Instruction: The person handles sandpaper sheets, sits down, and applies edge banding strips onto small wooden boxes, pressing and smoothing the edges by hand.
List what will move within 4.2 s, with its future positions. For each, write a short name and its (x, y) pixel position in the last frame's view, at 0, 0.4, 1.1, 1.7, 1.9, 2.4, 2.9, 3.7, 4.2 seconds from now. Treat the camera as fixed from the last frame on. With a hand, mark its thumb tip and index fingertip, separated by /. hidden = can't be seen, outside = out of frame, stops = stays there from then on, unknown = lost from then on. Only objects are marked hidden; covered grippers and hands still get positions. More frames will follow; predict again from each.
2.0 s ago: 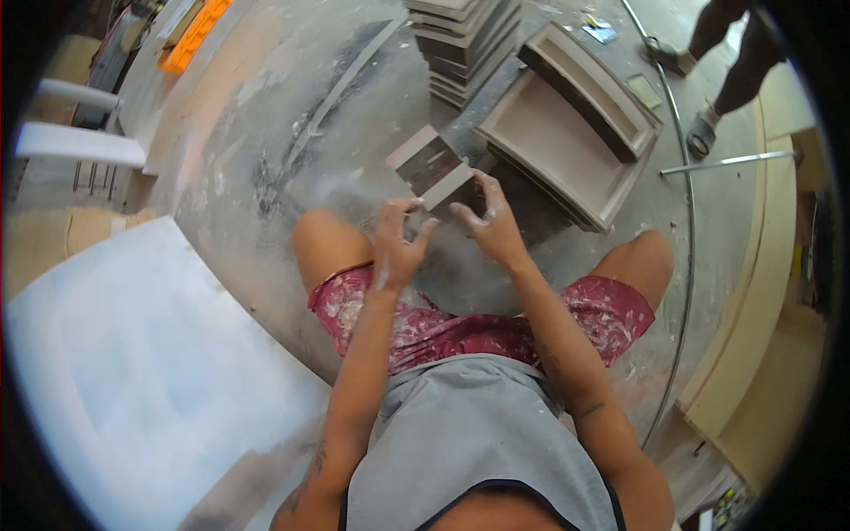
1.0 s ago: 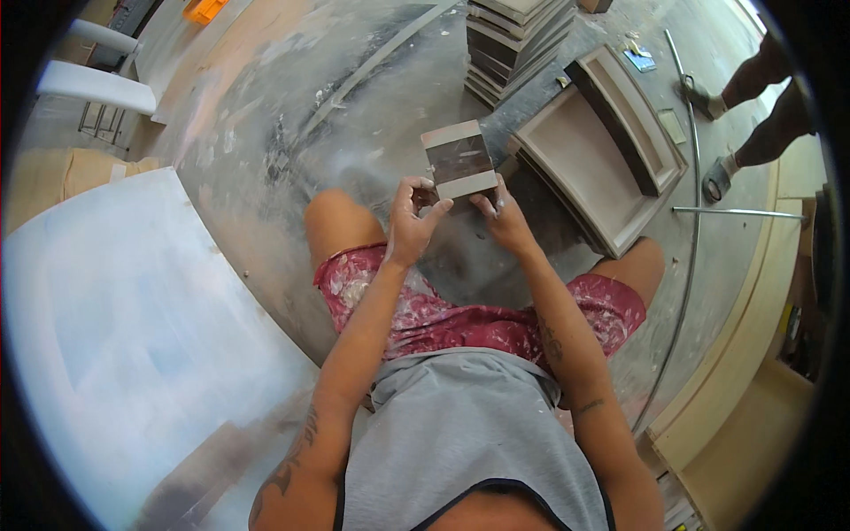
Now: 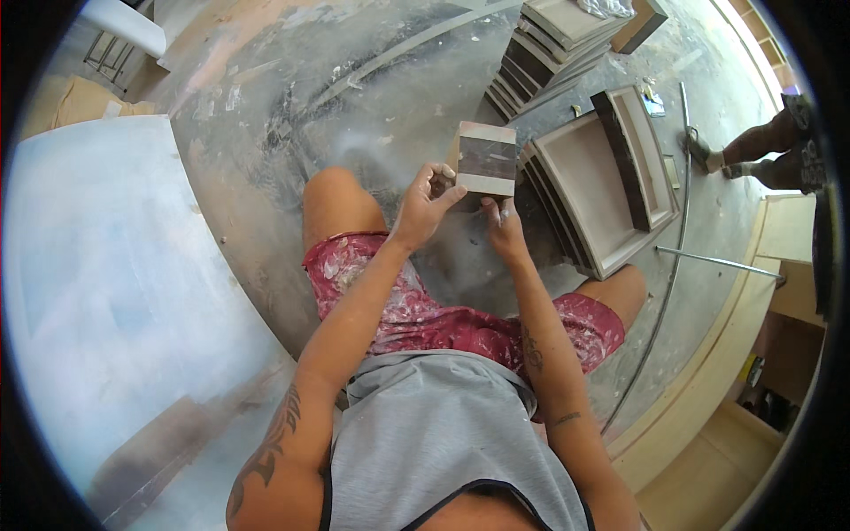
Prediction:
small dark wooden box: (483, 165) (486, 164) (484, 163) (482, 163) (482, 163) (482, 163) (474, 166) (468, 166) (462, 164)
beige tape strip: (485, 185) (486, 185) (482, 185) (480, 183) (480, 184) (479, 185) (470, 185) (465, 185) (458, 180)
beige tape strip: (487, 133) (491, 134) (489, 132) (488, 132) (486, 131) (485, 133) (479, 132) (474, 133) (469, 129)
left hand: (462, 188)/(452, 177) (460, 186)/(454, 175) (458, 183)/(452, 176) (455, 182)/(450, 173) (453, 182)/(448, 173) (446, 172)/(447, 175) (429, 163)/(434, 167) (436, 167)/(435, 176) (429, 169)/(428, 175)
right hand: (484, 198)/(492, 180) (481, 198)/(490, 182) (479, 198)/(488, 183) (478, 198)/(488, 181) (476, 198)/(487, 181) (478, 199)/(488, 182) (473, 199)/(482, 182) (468, 201)/(479, 179) (461, 198)/(473, 180)

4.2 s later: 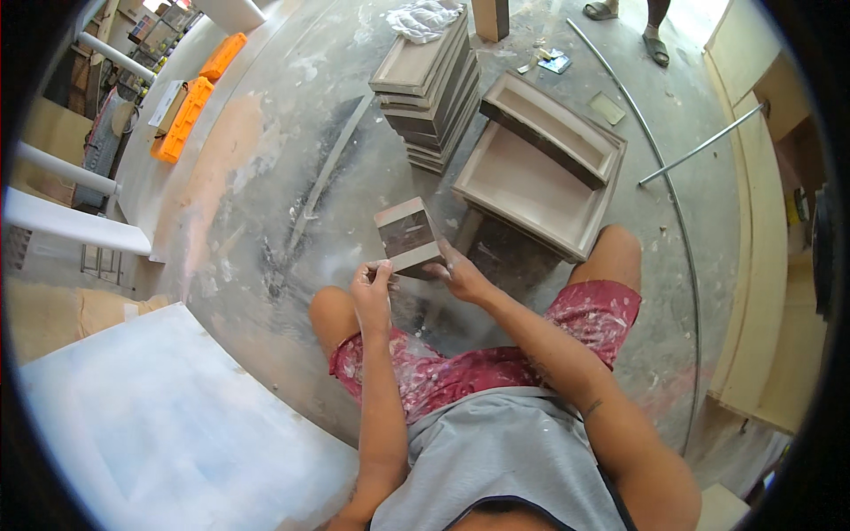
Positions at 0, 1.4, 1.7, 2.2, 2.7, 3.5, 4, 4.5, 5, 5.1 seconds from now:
beige tape strip: (414, 256) (422, 255) (419, 255) (426, 255) (428, 254) (431, 254) (434, 258) (434, 263) (423, 290) (418, 294)
left hand: (384, 262)/(388, 266) (392, 265)/(389, 265) (390, 271)/(385, 268) (421, 277)/(418, 275) (478, 275)/(464, 259) (430, 265)/(429, 256) (427, 268)/(431, 258) (423, 272)/(431, 264) (413, 299)/(419, 292) (412, 304)/(414, 296)

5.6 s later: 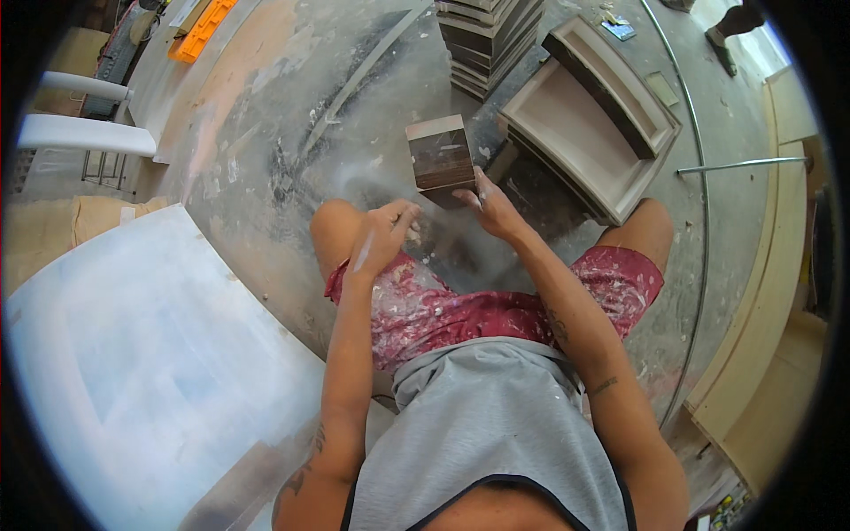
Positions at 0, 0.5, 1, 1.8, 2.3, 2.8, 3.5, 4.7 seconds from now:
small dark wooden box: (442, 161) (441, 160) (442, 159) (442, 159) (441, 158) (442, 159) (457, 157) (476, 169)
beige tape strip: (434, 126) (434, 125) (435, 126) (436, 126) (433, 125) (436, 125) (435, 128) (445, 163)
left hand: (414, 217)/(410, 211) (419, 196)/(421, 185) (417, 195)/(419, 186) (413, 195)/(416, 184) (413, 191)/(408, 186) (398, 186)/(399, 185) (417, 139)/(417, 135) (456, 198)/(453, 190)
right hand: (458, 192)/(459, 169) (459, 191)/(456, 168) (460, 190)/(458, 168) (459, 189)/(458, 168) (459, 190)/(458, 169) (458, 190)/(458, 165) (487, 172)/(489, 155) (511, 153)/(502, 152)

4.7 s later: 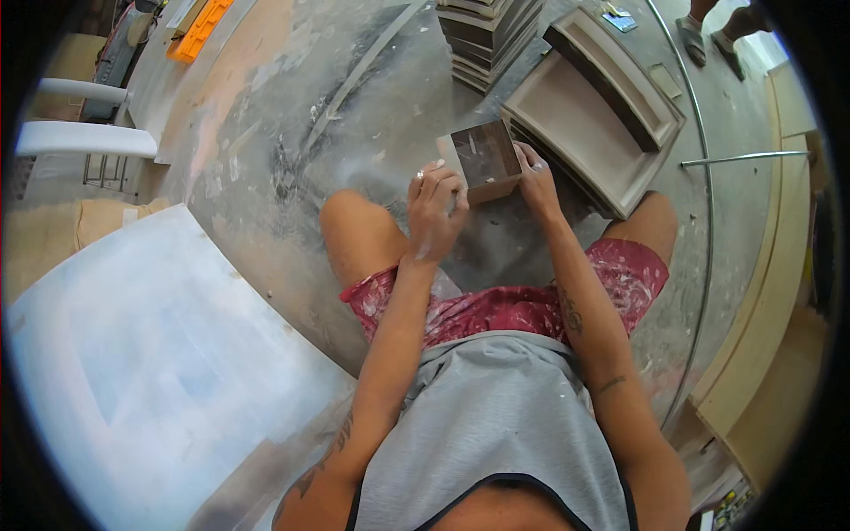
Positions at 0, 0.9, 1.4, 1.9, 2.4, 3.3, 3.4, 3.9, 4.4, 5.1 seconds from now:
beige tape strip: (450, 155) (452, 152) (452, 155) (452, 155) (454, 156) (454, 152) (452, 152) (453, 147) (453, 139) (454, 123)
left hand: (462, 190)/(460, 183) (457, 194)/(456, 186) (454, 189)/(451, 181) (456, 187)/(452, 178) (459, 191)/(457, 182) (453, 174)/(438, 156) (462, 178)/(430, 142) (484, 188)/(437, 133) (482, 181)/(440, 134) (457, 160)/(443, 135)
right hand: (516, 145)/(507, 144) (484, 196)/(470, 182) (481, 191)/(475, 179) (480, 187)/(474, 177) (479, 182)/(477, 174) (476, 175)/(472, 167) (475, 173)/(470, 164) (472, 149)/(464, 139) (466, 124)/(464, 114) (470, 109)/(468, 97)

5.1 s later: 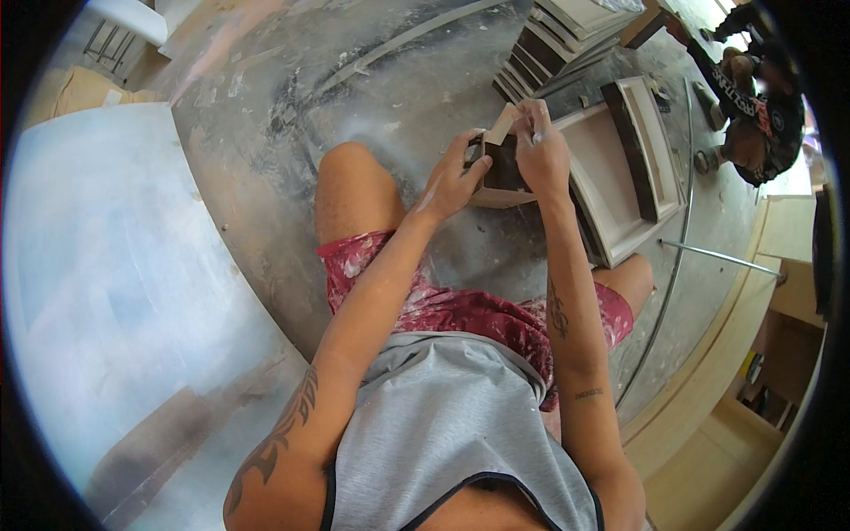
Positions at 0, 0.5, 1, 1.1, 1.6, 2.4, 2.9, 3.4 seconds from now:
beige tape strip: (501, 125) (506, 119) (529, 101) (524, 103) (531, 99) (514, 114) (509, 118) (515, 113)
left hand: (490, 158)/(481, 131) (484, 136)/(479, 132) (479, 136)/(478, 130) (484, 135)/(481, 132) (489, 139)/(490, 131) (478, 151)/(485, 145) (476, 157)/(485, 149) (479, 146)/(488, 137)
right hand: (521, 118)/(524, 108) (526, 109)/(527, 103) (547, 104)/(543, 104) (545, 105)/(541, 104) (544, 109)/(539, 98) (525, 121)/(524, 114) stops

